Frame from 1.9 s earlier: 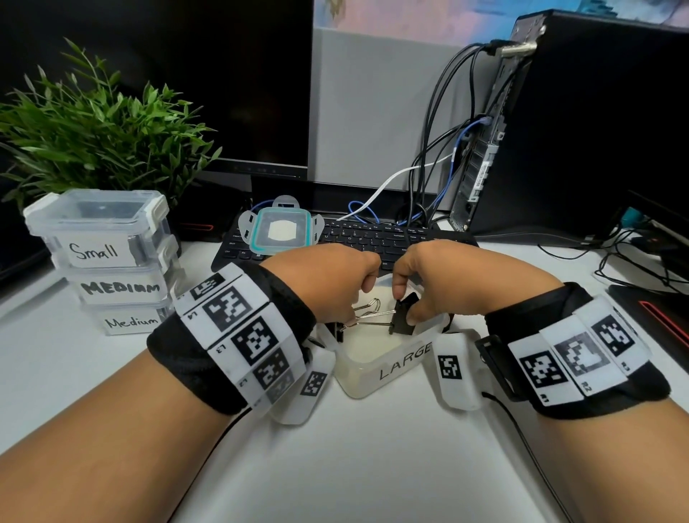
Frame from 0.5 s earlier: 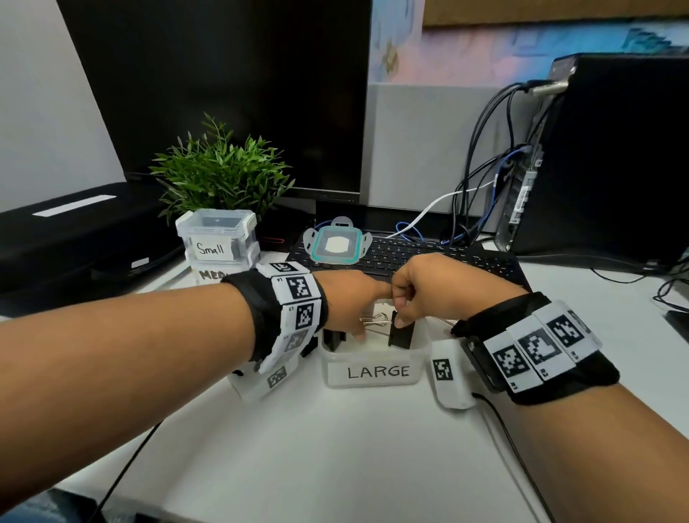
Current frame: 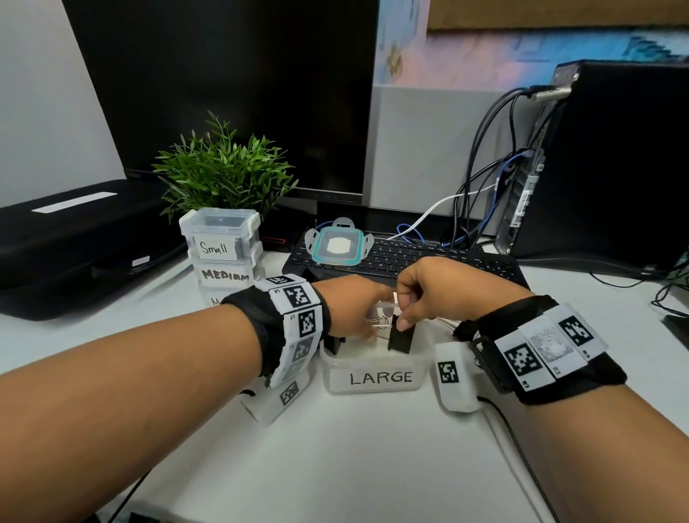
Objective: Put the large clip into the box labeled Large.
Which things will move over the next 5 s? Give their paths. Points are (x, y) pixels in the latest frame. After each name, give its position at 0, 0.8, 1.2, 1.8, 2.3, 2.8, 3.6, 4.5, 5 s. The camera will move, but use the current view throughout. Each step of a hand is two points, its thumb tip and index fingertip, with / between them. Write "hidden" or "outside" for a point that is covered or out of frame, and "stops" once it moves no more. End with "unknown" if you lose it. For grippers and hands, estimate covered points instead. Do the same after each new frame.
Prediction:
large black binder clip: hidden (460, 328) (482, 280) (406, 322) (398, 326) (406, 315) (399, 314) (409, 310) (399, 309)
left hand: (379, 332)/(395, 298) (374, 328)/(402, 299) (368, 320)/(399, 299) (365, 326)/(400, 294) (344, 323)/(353, 300) (334, 308)/(363, 302) (364, 316)/(377, 290) (377, 321)/(378, 304) (382, 323)/(381, 304)
right hand: (395, 328)/(404, 312) (463, 340)/(473, 330) (479, 307)/(461, 279) (403, 331)/(394, 326) (401, 320)/(392, 323) (406, 320)/(394, 315) (405, 316)/(398, 314) (408, 312)/(391, 306) (403, 308)/(372, 303)

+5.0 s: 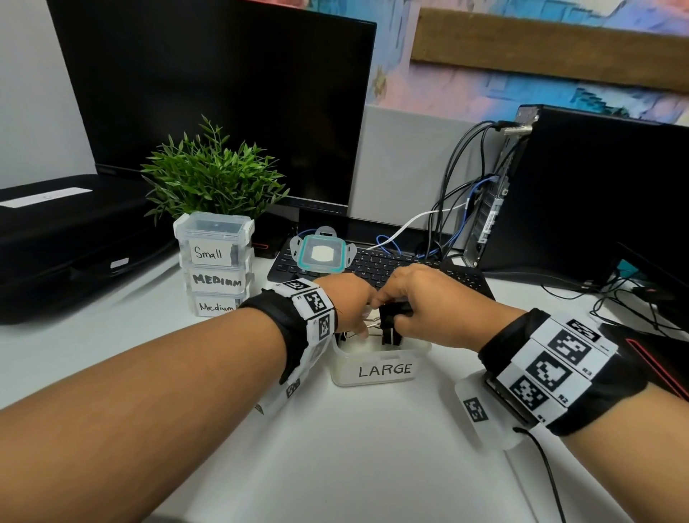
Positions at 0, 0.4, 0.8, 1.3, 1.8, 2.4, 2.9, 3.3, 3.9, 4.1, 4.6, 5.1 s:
translucent box labeled LARGE: (379, 356) (379, 356) (379, 356) (375, 365) (384, 373) stops
large black binder clip: (392, 336) (392, 336) (392, 336) (392, 336) (392, 336) (392, 336) (392, 336) (392, 336) (392, 336) (407, 347) (409, 349) (402, 345)
large black binder clip: (392, 316) (380, 334) (365, 351) (354, 350) (355, 352) (357, 350) (343, 345) (355, 343) (363, 332) (366, 332) hidden hidden
left hand: (371, 329)/(369, 311) (363, 326)/(373, 318) (368, 334)/(359, 319) (369, 334)/(361, 319) (355, 331)/(366, 319) (359, 333)/(375, 313) (355, 331)/(375, 325) (357, 320)/(379, 331) (362, 345)/(373, 308) (361, 344)/(380, 303) (358, 344)/(365, 335) (359, 338)/(367, 327)
right hand: (395, 316)/(366, 311) (391, 338)/(378, 322) (379, 345)/(381, 352) (375, 347)/(375, 348) (384, 343)/(380, 343) (376, 351)/(374, 357) (378, 342)/(390, 351) (373, 333)/(368, 338) (398, 315)/(391, 316) (399, 340)/(393, 326) (405, 338)/(402, 326) (392, 336)/(390, 316)

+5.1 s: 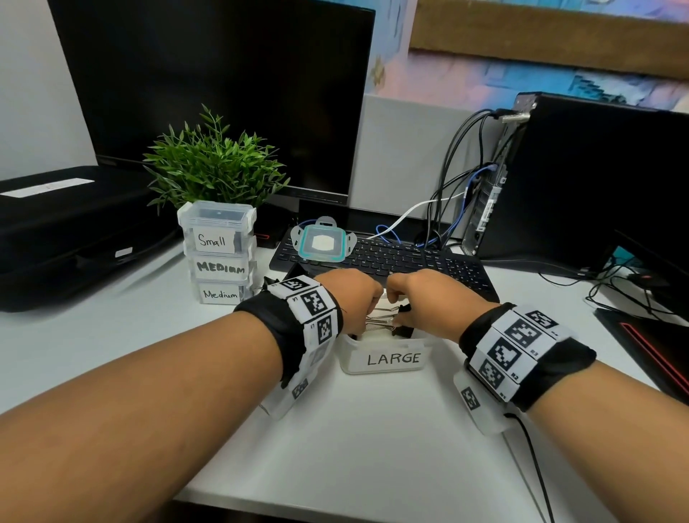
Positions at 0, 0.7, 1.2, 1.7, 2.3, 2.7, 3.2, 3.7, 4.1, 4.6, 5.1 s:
large black binder clip: (403, 324) (399, 329) (402, 331) (403, 329) (405, 330) (403, 331) (404, 331) (402, 327) (400, 316) (358, 319) (358, 319)
large black binder clip: hidden hidden hidden (302, 295) (324, 305) (340, 312) (362, 322) (357, 310) (358, 311) (337, 316) (305, 319)
left hand: (360, 322)/(368, 311) (361, 318)/(380, 305) (361, 319)/(380, 294) (304, 272)/(312, 265) (365, 319)/(367, 313) (360, 322)/(365, 316) (355, 316)/(365, 314) (349, 319)/(372, 289) (356, 313)/(381, 305) (337, 315)/(363, 305) (304, 326)/(333, 314)
right hand: (393, 320)/(391, 301) (393, 316)/(393, 312) (396, 315)/(394, 321) (395, 309)/(393, 315) (394, 309)/(390, 311) (389, 312)/(387, 313) (389, 312)/(386, 313) (392, 311)/(386, 315) (395, 316)/(384, 309) (386, 277)/(384, 277) (324, 276)/(283, 252)

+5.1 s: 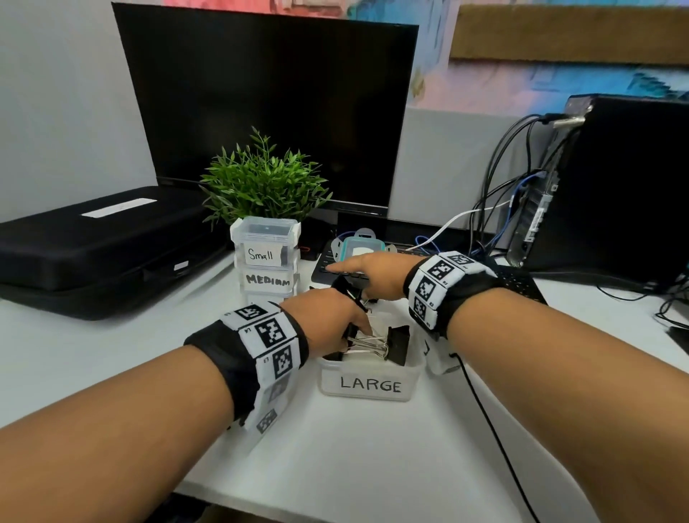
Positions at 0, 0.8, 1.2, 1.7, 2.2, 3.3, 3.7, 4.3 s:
large black binder clip: (350, 333) (365, 325) (367, 323) (367, 322) stops
large black binder clip: (353, 283) (435, 241) (424, 295) (410, 309) (409, 323) stops
large black binder clip: hidden (383, 294) (383, 294) (383, 294) (383, 294) (383, 294) (386, 296) (433, 306)
left hand: (349, 340)/(378, 329) (363, 325)/(392, 321) (365, 325)/(392, 317) (366, 325)/(389, 315) (361, 328)/(390, 318) (384, 325)/(386, 298) stops
right hand: (367, 290)/(327, 265) (428, 247)/(416, 229) (422, 305)/(405, 290) (401, 316)/(399, 293) (404, 326)/(409, 322) (399, 334)/(408, 303) (428, 299)/(378, 292) (461, 314)/(428, 310)

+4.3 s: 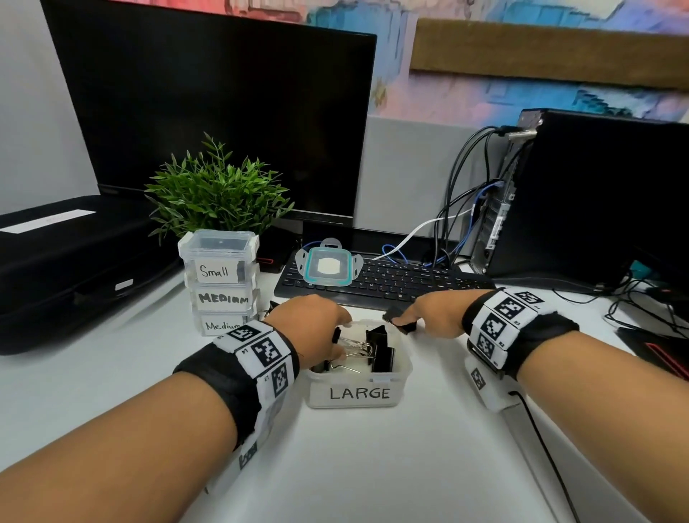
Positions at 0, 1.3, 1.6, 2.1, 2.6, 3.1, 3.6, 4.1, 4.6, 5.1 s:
large black binder clip: (399, 318) hidden hidden hidden (449, 347) (441, 340) (445, 313) (401, 317) (420, 304) (382, 348)
left hand: (349, 346)/(354, 314) (352, 352)/(355, 308) (360, 347)/(374, 304) (357, 351)/(378, 318) (352, 345)/(390, 321) (349, 345)/(388, 322) (344, 344)/(383, 321) (347, 344)/(384, 319) (348, 348)/(381, 321) (354, 350)/(353, 333)
right hand: (428, 325)/(395, 322) (383, 346)/(388, 344) (385, 346)/(381, 340) (388, 356)/(394, 338) (395, 348)/(410, 336) (443, 367)/(423, 333) (443, 323)/(438, 315) (402, 311)/(397, 306) (420, 305)/(399, 286) (391, 349)/(368, 345)

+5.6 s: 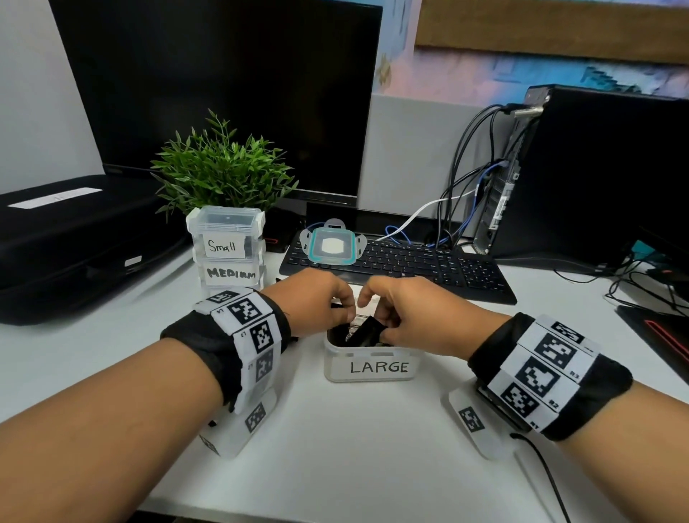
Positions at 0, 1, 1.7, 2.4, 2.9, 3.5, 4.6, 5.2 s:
large black binder clip: (366, 332) (351, 322) (368, 318) (358, 327) (359, 318) (356, 316) (356, 310) (358, 306)
left hand: (356, 314)/(356, 314) (353, 338)/(357, 313) (379, 342)/(386, 327) (358, 334)/(349, 325) (364, 337)/(375, 315) (368, 336)/(365, 312) (373, 333)/(372, 300) (304, 305)/(297, 294)
right hand: (379, 330)/(353, 307) (375, 329)/(376, 313) (392, 332)/(391, 322) (397, 331)/(402, 319) (400, 329)/(405, 318) (390, 331)/(373, 307) (394, 327)/(391, 306) (394, 329)/(394, 306)

